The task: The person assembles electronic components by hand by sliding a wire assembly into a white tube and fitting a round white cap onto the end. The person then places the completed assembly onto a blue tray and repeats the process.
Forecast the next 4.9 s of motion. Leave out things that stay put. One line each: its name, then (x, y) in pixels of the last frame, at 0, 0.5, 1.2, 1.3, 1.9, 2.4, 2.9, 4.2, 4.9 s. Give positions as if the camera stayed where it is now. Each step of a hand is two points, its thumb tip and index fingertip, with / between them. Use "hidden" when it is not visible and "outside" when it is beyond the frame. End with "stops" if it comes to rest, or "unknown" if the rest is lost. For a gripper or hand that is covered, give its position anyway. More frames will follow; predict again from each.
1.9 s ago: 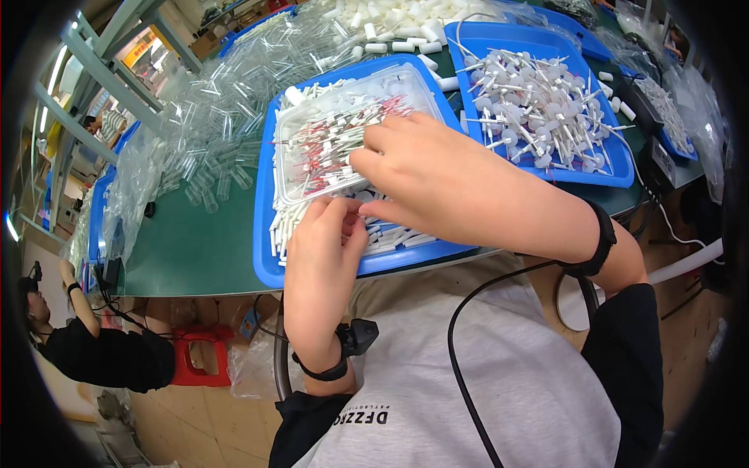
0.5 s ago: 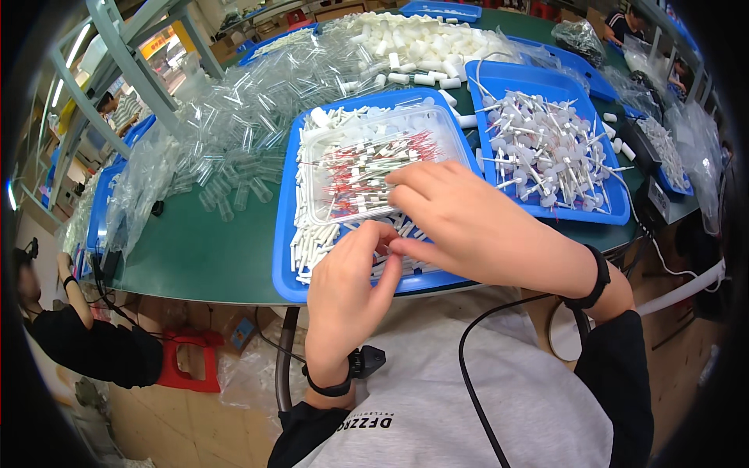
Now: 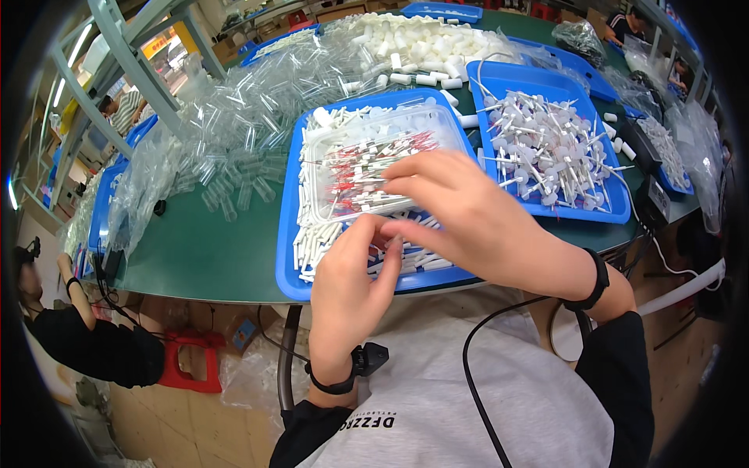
wire assembly with red leads: hidden (443, 228) (499, 227) (500, 226) (495, 212) (498, 213) (462, 246) (474, 270) (470, 257)
thin white tube: hidden (405, 240) (430, 258) (431, 258) (437, 262) (438, 260) (438, 258) (452, 279) (452, 266)
left hand: (394, 247)/(389, 234) (401, 248)/(396, 237) (423, 262)/(415, 250) (426, 263)/(418, 252) (431, 270)/(427, 257) (435, 270)/(429, 255) (434, 268)/(427, 254) (442, 282)/(441, 271) (445, 275)/(439, 262)
right hand: (397, 237)/(394, 197) (469, 243)/(454, 221) (486, 248)/(486, 216) (488, 245)/(491, 211) (486, 232)/(492, 197) (488, 230)/(496, 194) (454, 267)/(448, 230) (464, 290)/(468, 271) (463, 275)/(465, 263)

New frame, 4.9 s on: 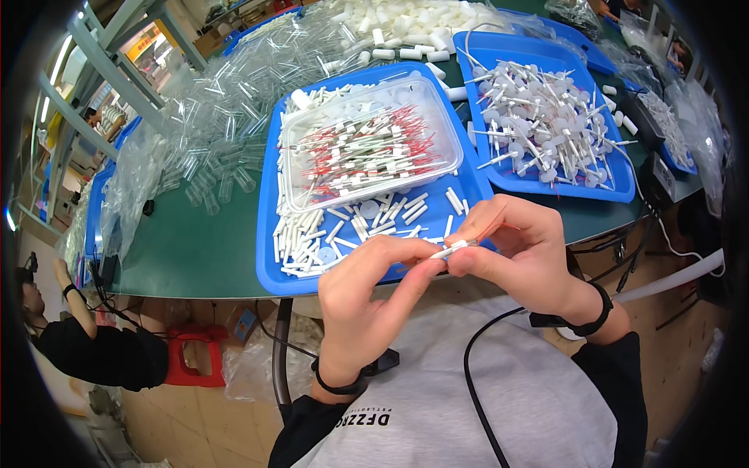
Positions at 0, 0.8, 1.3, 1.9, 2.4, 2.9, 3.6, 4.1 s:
clear plastic box of red-wired parts: (370, 144) (370, 144) (370, 144) (370, 144) (371, 140) (335, 106) stops
wire assembly with red leads: (460, 246) (462, 241) (483, 211) (472, 210) (465, 211) (502, 191) (494, 201) (520, 198)
thin white tube: (440, 255) (435, 265) (459, 240) (455, 240) (452, 241) (483, 222) (477, 233) (497, 231)
left hand: (434, 265)/(425, 251) (319, 251)/(331, 246) (383, 238)/(376, 237) (383, 231)/(372, 205) (374, 210)/(359, 184) (317, 141)/(314, 142) (447, 176)/(439, 130) (438, 203)/(428, 172)
right hand: (452, 266)/(454, 252) (452, 257)/(452, 241) (472, 226)/(464, 213) (464, 216)/(457, 209) (458, 222)/(452, 213) (494, 199)/(489, 192) (486, 209)/(485, 202) (513, 209)/(512, 204)

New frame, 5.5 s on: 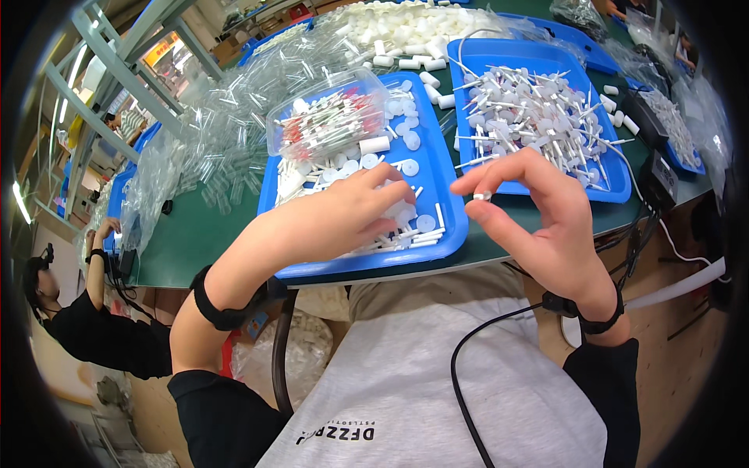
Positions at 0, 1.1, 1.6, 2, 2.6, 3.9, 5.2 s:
wire assembly with red leads: (485, 195) (459, 235) (452, 254) (452, 242) (429, 253) (442, 277) hidden
round white cap: hidden (348, 219) (408, 254) (416, 254) (407, 243) (432, 277) hidden
left hand: (393, 230)/(404, 204) (353, 238)/(348, 198) (396, 267)/(420, 230) (407, 266)/(428, 232) (400, 248)/(419, 225) (429, 288)/(431, 257) (391, 226)/(381, 208)
right hand: (477, 208)/(485, 197) (467, 249)/(457, 232) (462, 261)/(449, 243) (466, 255)/(454, 233) (476, 273)/(438, 248) (445, 278)/(452, 289) (346, 102)/(347, 98)

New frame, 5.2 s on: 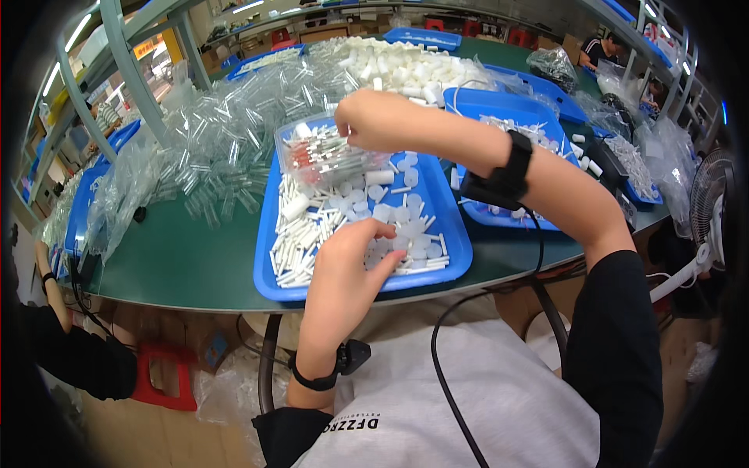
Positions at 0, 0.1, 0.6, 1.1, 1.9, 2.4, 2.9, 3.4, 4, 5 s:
wire assembly with red leads: hidden hidden hidden (430, 204) (406, 218) (419, 250) (419, 254) (425, 258) (421, 260) (357, 227)
round white cap: hidden hidden (387, 231) (384, 256) (380, 252) (357, 249) (373, 254) (377, 249) (404, 263) (343, 238)
left hand: (395, 254)/(386, 236) (395, 255)/(383, 239) (395, 243)/(377, 228) (384, 277)/(371, 229) (390, 276)/(370, 228) (350, 273)/(350, 224) (393, 274)/(361, 233) (392, 264)/(369, 232) (411, 277)/(404, 245) (358, 250)/(338, 223)
right hand: (353, 134)/(352, 131) (349, 149)/(350, 146) (351, 129)/(349, 124) (420, 248)/(406, 215) (429, 240)/(425, 227) (452, 252)/(445, 244) (458, 256)/(457, 244) (476, 268)/(465, 246) (464, 266)/(446, 241) (428, 217)/(427, 223)

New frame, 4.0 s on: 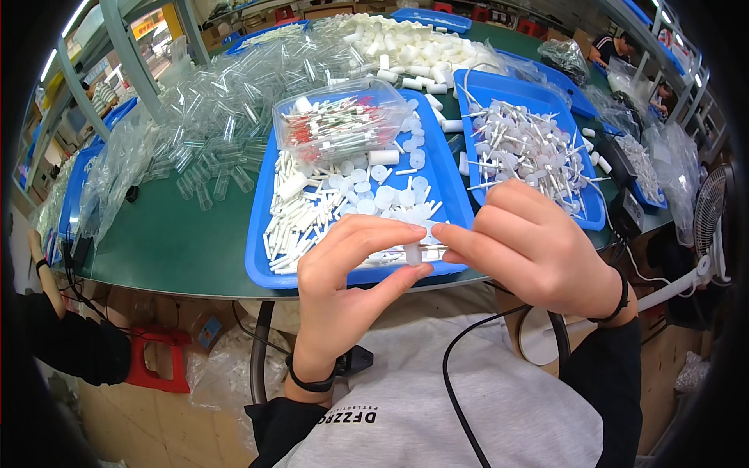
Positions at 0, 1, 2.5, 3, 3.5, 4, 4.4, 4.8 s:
wire assembly with red leads: (432, 250) (363, 209) (368, 231) (398, 254) (409, 248) hidden hidden hidden
round white cap: (413, 253) (347, 221) (349, 238) (382, 263) (395, 252) hidden hidden hidden
thin white tube: hidden hidden (426, 215) (426, 246) (423, 246) hidden hidden hidden
left hand: (419, 268)/(415, 233) (362, 235)/(343, 204) (363, 253)/(347, 220) (390, 276)/(379, 249) (403, 266)/(394, 236) (427, 228)/(419, 201) (422, 224)/(422, 207) (416, 212)/(416, 187)
right hand: (477, 260)/(462, 232) (440, 203)/(438, 210) (459, 218)/(459, 212) (435, 255)/(440, 244) (436, 251)/(431, 239) (501, 125)/(507, 114) (374, 106)/(375, 102) (358, 120)/(359, 115)

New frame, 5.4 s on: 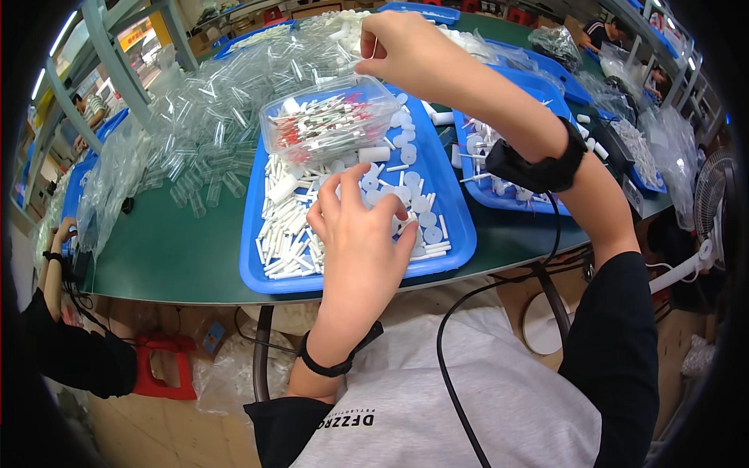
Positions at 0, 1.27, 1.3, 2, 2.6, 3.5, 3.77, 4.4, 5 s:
wire assembly with red leads: (372, 49) (480, 214) (480, 214) (470, 223) (469, 251) (472, 241) (468, 223) (501, 204) (502, 271)
thin white tube: hidden (418, 223) (419, 223) (423, 226) (428, 262) (448, 245) (451, 226) (490, 205) (553, 267)
left hand: (401, 225)/(399, 214) (408, 231)/(404, 219) (408, 232)/(404, 219) (412, 235)/(411, 223) (421, 264)/(425, 256) (425, 257)/(426, 246) (414, 241)/(414, 233) (402, 243)/(413, 232) (446, 302)/(435, 246)
right hand: (359, 64)/(372, 54) (497, 222)/(495, 205) (496, 222)/(495, 205) (491, 236)/(486, 216) (469, 262)/(445, 213) (472, 254)/(466, 223) (479, 238)/(475, 220) (507, 213)/(508, 197) (495, 285)/(511, 256)

